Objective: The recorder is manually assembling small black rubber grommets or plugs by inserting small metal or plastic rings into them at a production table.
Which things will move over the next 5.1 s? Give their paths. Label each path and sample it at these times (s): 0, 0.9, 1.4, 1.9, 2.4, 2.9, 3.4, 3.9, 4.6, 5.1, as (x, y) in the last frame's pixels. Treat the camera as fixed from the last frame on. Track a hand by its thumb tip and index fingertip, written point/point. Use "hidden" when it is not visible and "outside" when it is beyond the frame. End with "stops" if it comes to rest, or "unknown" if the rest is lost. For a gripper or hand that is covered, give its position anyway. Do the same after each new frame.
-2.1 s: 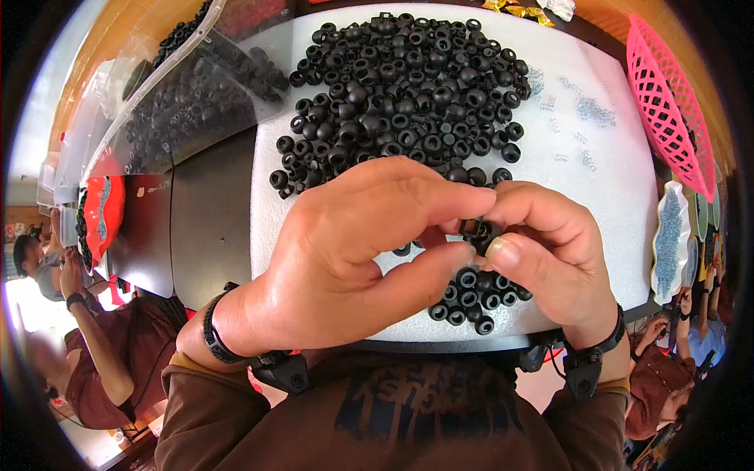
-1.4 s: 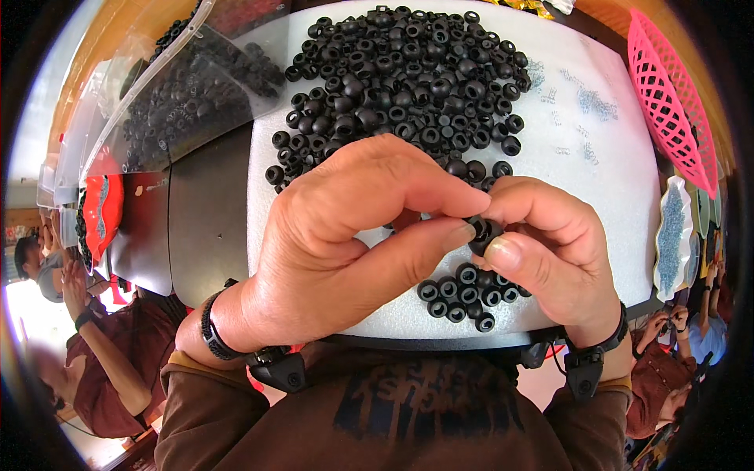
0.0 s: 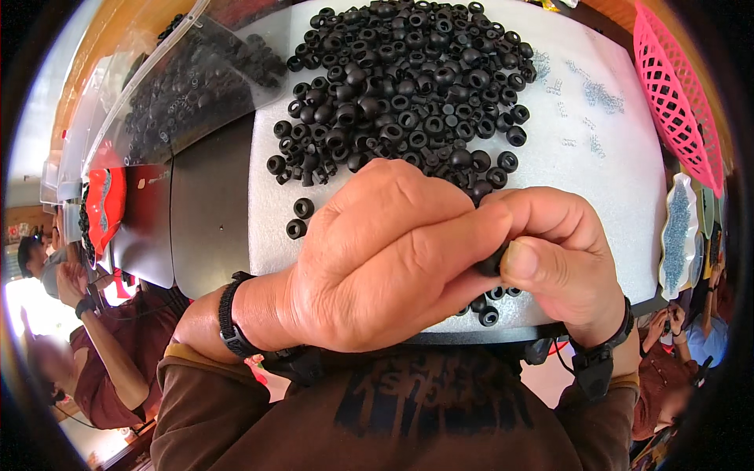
black round plastic shell: (494, 261) (490, 274) (487, 280) (485, 251) (486, 278) (488, 274) (481, 255) (489, 240) (498, 232) (486, 232)
left hand: (469, 261)/(499, 211) (451, 269)/(432, 234) (471, 276)/(439, 245) (483, 277)/(433, 238) (476, 284)/(445, 236) (477, 275)/(427, 248) (473, 286)/(431, 239) (478, 268)/(457, 204) (465, 256)/(480, 200) (446, 236)/(450, 219)
right hand: (520, 253)/(468, 238) (483, 257)/(467, 259) (507, 255)/(477, 260) (497, 235)/(463, 251) (489, 246)/(464, 272) (490, 234)/(469, 266) (501, 225)/(467, 258) (518, 235)/(479, 248) (520, 263)/(485, 236) (480, 258)/(486, 215)

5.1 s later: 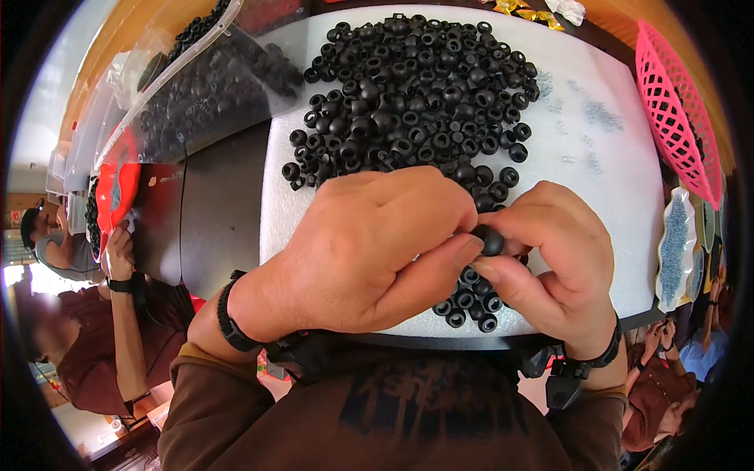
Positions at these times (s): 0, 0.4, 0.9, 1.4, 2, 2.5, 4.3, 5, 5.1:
black round plastic shell: (488, 240) (472, 246) (491, 248) (484, 247) (482, 254) (485, 260) hidden hidden hidden
left hand: (451, 242)/(455, 227) (426, 243)/(444, 227) (424, 260)/(448, 232) (426, 254)/(448, 236) (437, 255)/(433, 255) (426, 267)/(440, 247) (469, 296)/(477, 270) (462, 294)/(471, 274) (462, 293)/(471, 273)
right hand: (481, 265)/(488, 224) (472, 264)/(480, 225) (475, 272)/(487, 228) (498, 242)/(462, 237) (508, 234)/(460, 249) (505, 233)/(473, 260) outside/(547, 441) (564, 470)/(563, 440) (577, 466)/(578, 433)

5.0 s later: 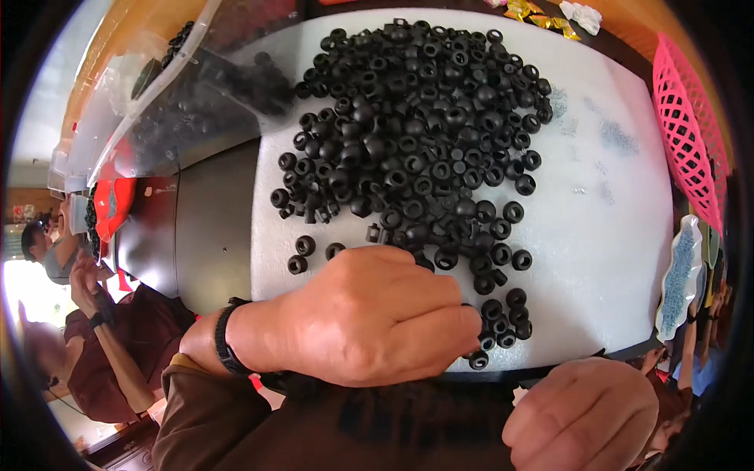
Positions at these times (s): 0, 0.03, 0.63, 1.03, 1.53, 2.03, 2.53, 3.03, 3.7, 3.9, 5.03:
black round plastic shell: hidden hidden hidden hidden hidden hidden hidden (524, 274) (481, 278) (472, 279) (468, 299)
small black plastic plunger: hidden hidden hidden hidden hidden hidden hidden (511, 261) (481, 260) (475, 265) hidden
left hand: (450, 334)/(458, 319) (449, 333)/(458, 318) (449, 328)/(453, 313) (447, 329)/(453, 317) (441, 329)/(447, 319) (436, 328)/(439, 321) (439, 335)/(444, 324) (440, 294)/(454, 254) (463, 303)/(480, 233) (457, 295)/(478, 235) (453, 306)/(427, 275)

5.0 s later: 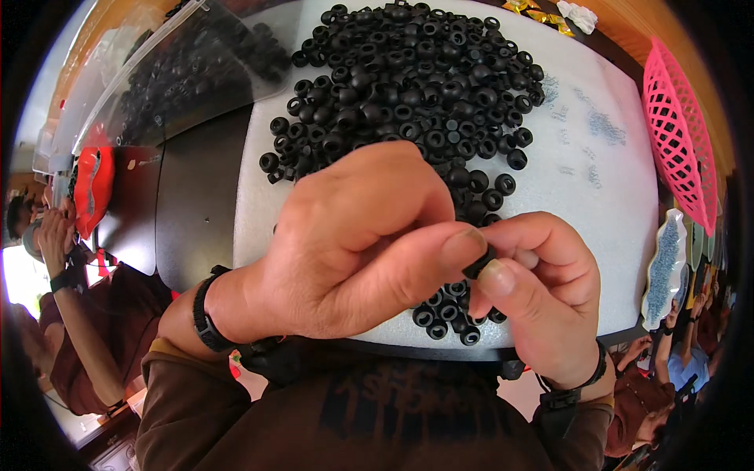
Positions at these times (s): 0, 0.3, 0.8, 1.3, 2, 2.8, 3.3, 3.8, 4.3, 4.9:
black round plastic shell: (477, 261) hidden hidden hidden (555, 213) hidden hidden hidden hidden hidden
black round plastic shell: (281, 234) (281, 234) (281, 234) (281, 234) (281, 234) (281, 234) (281, 234) (308, 268) (418, 387) (535, 353)
left hand: (467, 264)/(432, 238) (459, 260)/(431, 251) (450, 273)/(436, 251) (477, 267)/(443, 266) (407, 192)/(406, 194) (258, 211)/(259, 200) (290, 244)/(284, 220) (297, 273)/(295, 258) (392, 360)/(406, 358) (482, 343)/(525, 333)
right hand: (500, 268)/(478, 245) (472, 283)/(464, 242) (500, 275)/(464, 256) (488, 293)/(479, 254) (563, 234)/(559, 200) unknown

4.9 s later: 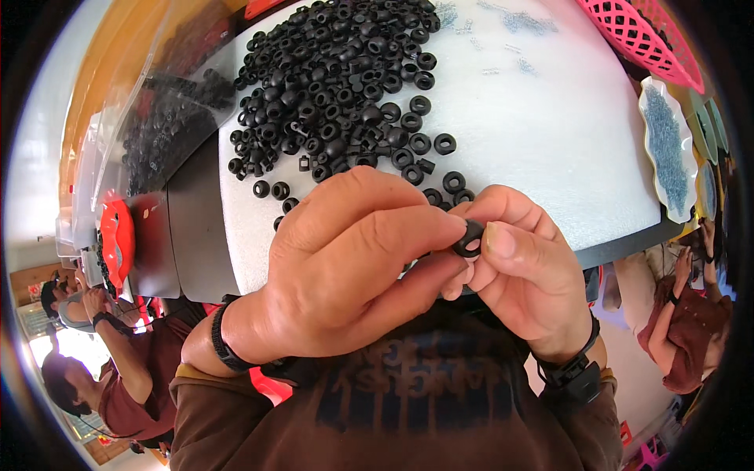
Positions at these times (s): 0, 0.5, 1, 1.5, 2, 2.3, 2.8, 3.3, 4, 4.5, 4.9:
black round plastic shell: (469, 239) (491, 220) (499, 219) (507, 218) (578, 175) (572, 188) (571, 202) (567, 207) (574, 213) stops
bunch of small metal springs: (525, 22) (525, 22) (525, 22) (525, 22) (525, 22) (525, 22) (524, 59) (519, 67) hidden hidden (541, 65)
left hand: (434, 258)/(449, 220) (442, 232)/(465, 201) (455, 237)/(480, 189) (462, 253)/(490, 181) (509, 57)/(525, 33) (548, 46)/(532, 4) (541, 119)/(546, 51) (551, 6)/outside (568, 51)/(554, 8) (555, 128)/(567, 69) (562, 108)/(548, 39)
right hand: (502, 222)/(463, 220) (515, 213)/(470, 185) (523, 203)/(483, 188) (523, 213)/(489, 184) (578, 192)/(550, 170) (575, 206)/(546, 184) (563, 231)/(542, 201) (557, 232)/(538, 202) (557, 247)/(543, 217) (563, 250)/(548, 220) (565, 250)/(549, 218)

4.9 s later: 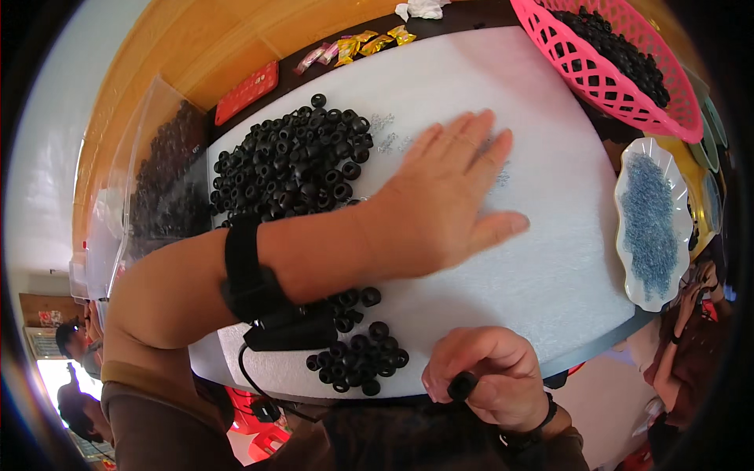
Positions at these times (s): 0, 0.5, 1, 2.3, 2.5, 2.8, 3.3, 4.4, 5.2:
black round plastic shell: (462, 386) (461, 384) (462, 382) (466, 380) (472, 372) (438, 373) (339, 420) (264, 409) (312, 402)
bunch of small metal springs: (495, 162) (472, 170) stops
small metal spring: hidden hidden hidden hidden (435, 135) (386, 318) (327, 420) (263, 409) (311, 398)
left hand: (508, 225)/(499, 135) (432, 224)/(410, 130) (435, 288)/(415, 179) (415, 130)/(418, 125) (419, 132)/(421, 128) (351, 317)/(348, 308) (304, 412)/(303, 416) (242, 371)/(229, 355) (255, 348)/(258, 330)
right hand: (467, 395)/(449, 373) (479, 390)/(452, 370) (475, 388)/(450, 366) (478, 387)/(451, 365) (492, 382)/(462, 359) (461, 376)/(429, 349) (342, 430)/(336, 402) (264, 419)/(257, 402) (319, 412)/(303, 389)

